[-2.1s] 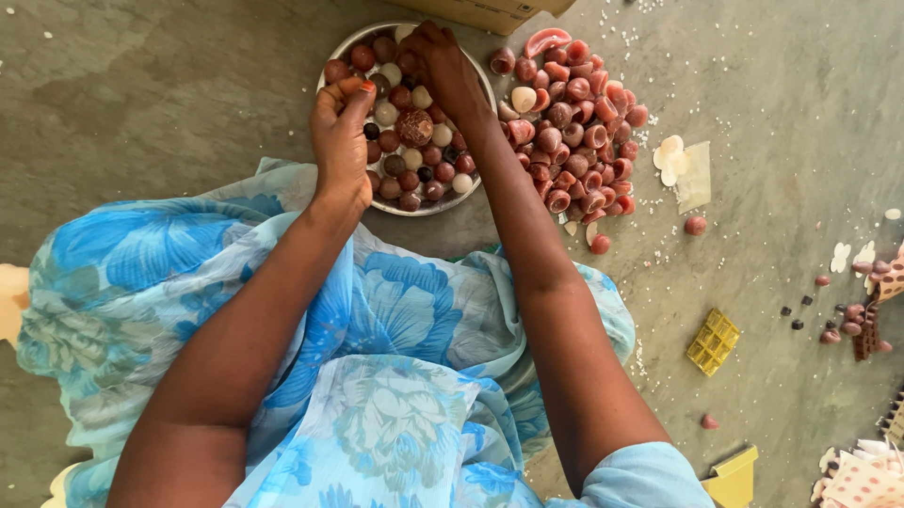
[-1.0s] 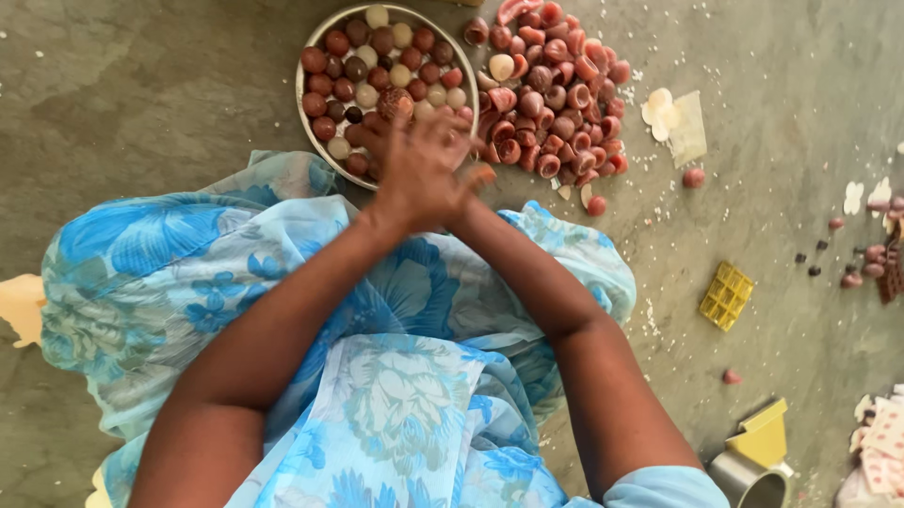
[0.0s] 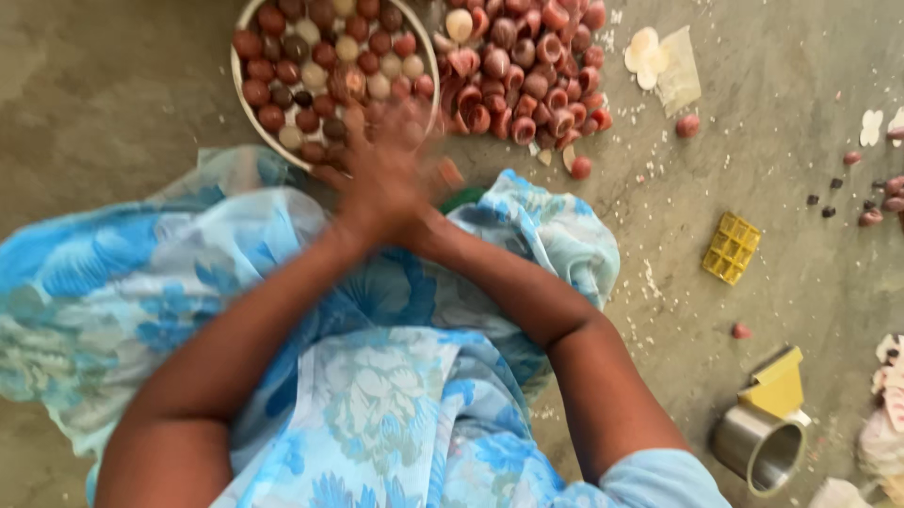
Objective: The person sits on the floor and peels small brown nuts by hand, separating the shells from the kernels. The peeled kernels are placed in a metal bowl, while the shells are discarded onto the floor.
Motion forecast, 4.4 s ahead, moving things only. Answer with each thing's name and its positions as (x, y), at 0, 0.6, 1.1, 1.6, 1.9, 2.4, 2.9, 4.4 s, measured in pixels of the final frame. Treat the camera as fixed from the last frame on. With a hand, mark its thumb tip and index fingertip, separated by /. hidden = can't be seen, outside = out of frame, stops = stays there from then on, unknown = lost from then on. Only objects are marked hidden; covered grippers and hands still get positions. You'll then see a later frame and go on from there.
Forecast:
left hand: (448, 169)/(423, 109) (339, 98)/(408, 101) (467, 245)/(488, 148) (357, 89)/(395, 83) (346, 109)/(309, 6) (320, 96)/(285, 80) (310, 94)/(295, 62) (329, 156)/(321, 114)
right hand: (344, 201)/(329, 162) (330, 158)/(311, 120) (396, 108)/(391, 76) (363, 183)/(345, 135) (427, 56)/(447, 5) (487, 10)/outside (484, 22)/outside (445, 2)/outside

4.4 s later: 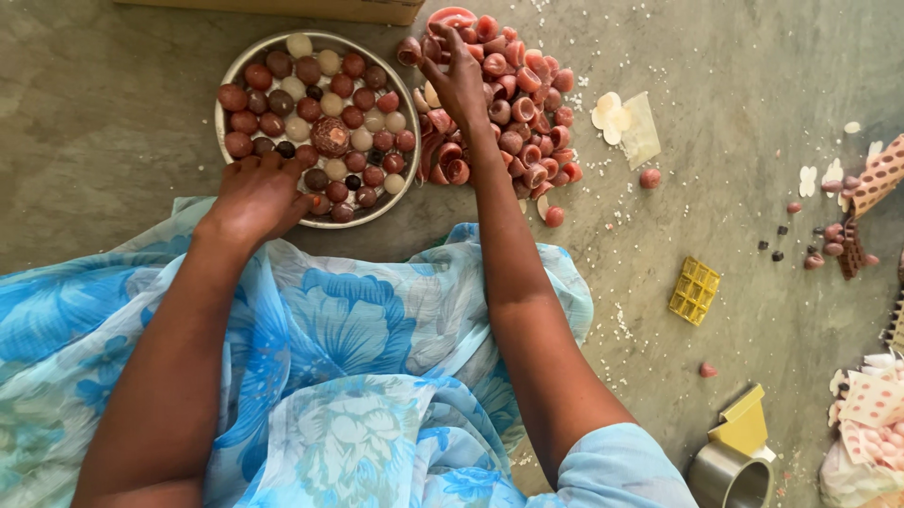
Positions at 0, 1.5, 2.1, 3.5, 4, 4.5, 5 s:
right hand: (420, 59)/(432, 28) (361, 98)/(350, 67) (365, 102)/(352, 62) (412, 73)/(419, 47) (436, 43)/(448, 19) (378, 140)/(379, 110) (374, 150)/(366, 123)

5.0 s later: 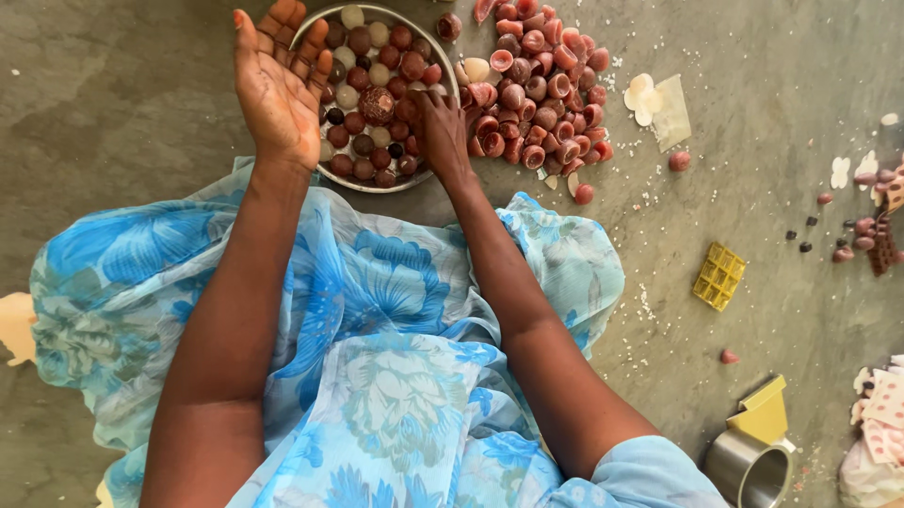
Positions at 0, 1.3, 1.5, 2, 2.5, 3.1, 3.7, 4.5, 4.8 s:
left hand: (235, 27)/(289, 4) (475, 173)/(473, 150) (448, 166)/(432, 136) (379, 133)/(364, 112) (382, 125)/(371, 100) (378, 136)/(369, 107) (369, 131)/(366, 115) stops
right hand: (417, 117)/(412, 90) (384, 175)/(384, 134) (400, 190)/(392, 164) (491, 112)/(498, 82) (518, 96)/(513, 75) (517, 88)/(516, 72) (551, 113)/(556, 102) (510, 109)/(527, 100) (522, 110)/(537, 102)

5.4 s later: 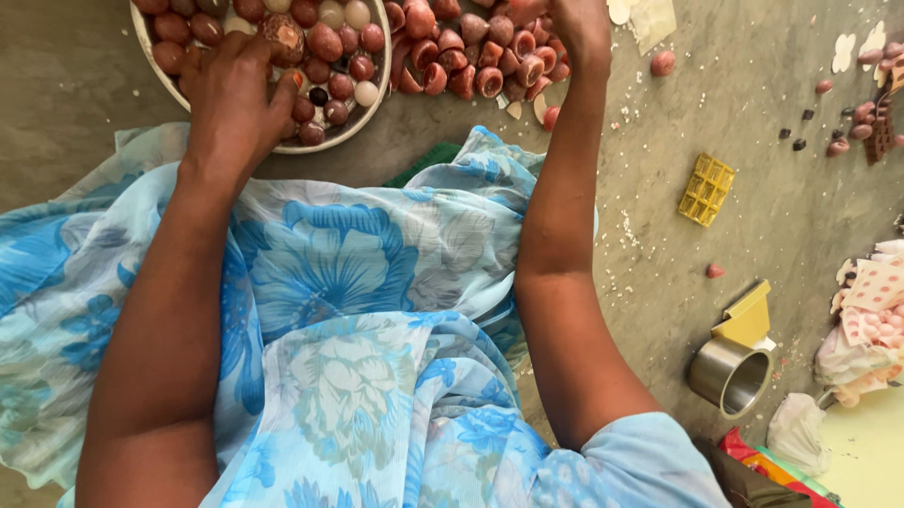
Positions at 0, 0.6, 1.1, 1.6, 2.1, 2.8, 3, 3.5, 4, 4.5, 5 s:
left hand: (289, 81)/(281, 58) (293, 79)/(282, 58) (284, 77)/(281, 63) (295, 79)/(286, 61) (305, 80)/(290, 64) (265, 65)/(218, 1) (260, 62)/(222, 9) (262, 58)/(216, 1) outside (230, 19)/outside (261, 33)/outside
right hand: (548, 9)/(558, 13) (530, 70)/(553, 41) outside outside outside (540, 24)/(557, 4) (525, 40)/(536, 33) (515, 53)/(534, 32) outside outside outside

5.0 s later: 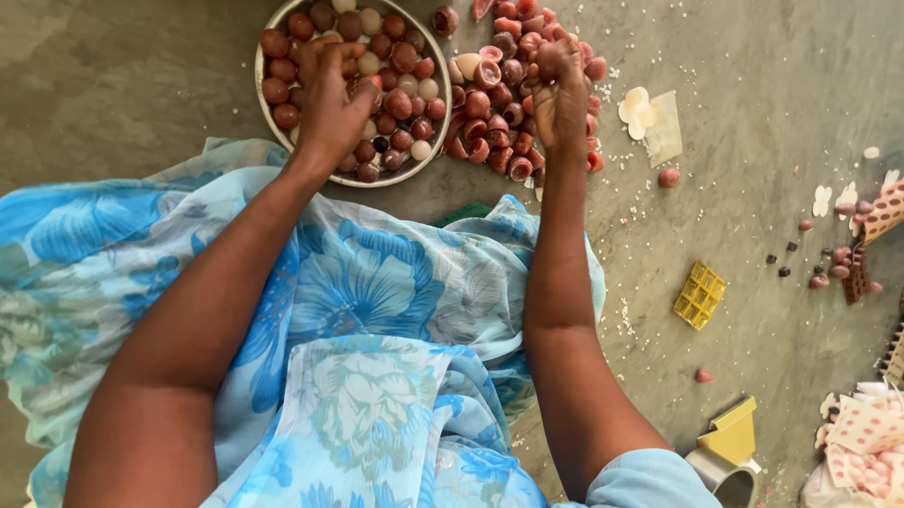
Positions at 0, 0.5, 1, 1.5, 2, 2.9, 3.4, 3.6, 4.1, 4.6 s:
reddish-brown rounded shell: (554, 59) (592, 27) hidden hidden hidden hidden hidden hidden hidden hidden
left hand: (374, 79)/(358, 48) outside (328, 178)/(332, 139) (330, 48)/(309, 25) (340, 55)/(319, 33) (332, 55)/(318, 26) (300, 26)/(285, 11) (307, 29)/(291, 11) (310, 31)/(296, 13) (313, 40)/(302, 19)
right hand: (569, 43)/(557, 29) (611, 36)/(594, 15) (472, 76)/(472, 50) (329, 110)/(325, 70) (324, 106)/(319, 66) (348, 96)/(345, 58) (314, 111)/(311, 67) (312, 114)/(308, 73) (312, 113)/(309, 77) (314, 115)/(311, 81)

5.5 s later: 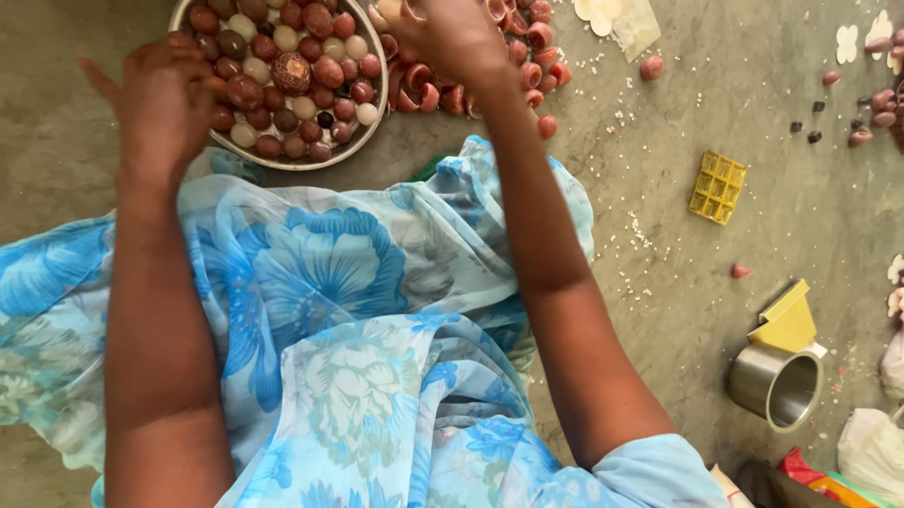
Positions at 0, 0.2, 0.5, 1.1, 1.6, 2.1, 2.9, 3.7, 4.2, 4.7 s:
reddish-brown hollow shell: hidden hidden hidden hidden hidden hidden outside outside outside (375, 1)
left hand: (205, 88)/(203, 83) (236, 104)/(226, 95) (245, 127)/(239, 100) (270, 121)/(253, 97) (262, 112)/(247, 81) (202, 43)/(180, 17) (230, 57)/(222, 37) (236, 67)/(217, 42) stops
right hand: (392, 31)/(399, 5) (464, 45)/(482, 38) (475, 67)/(494, 54) (499, 3)/outside outside outside (358, 8)/outside outside outside outside

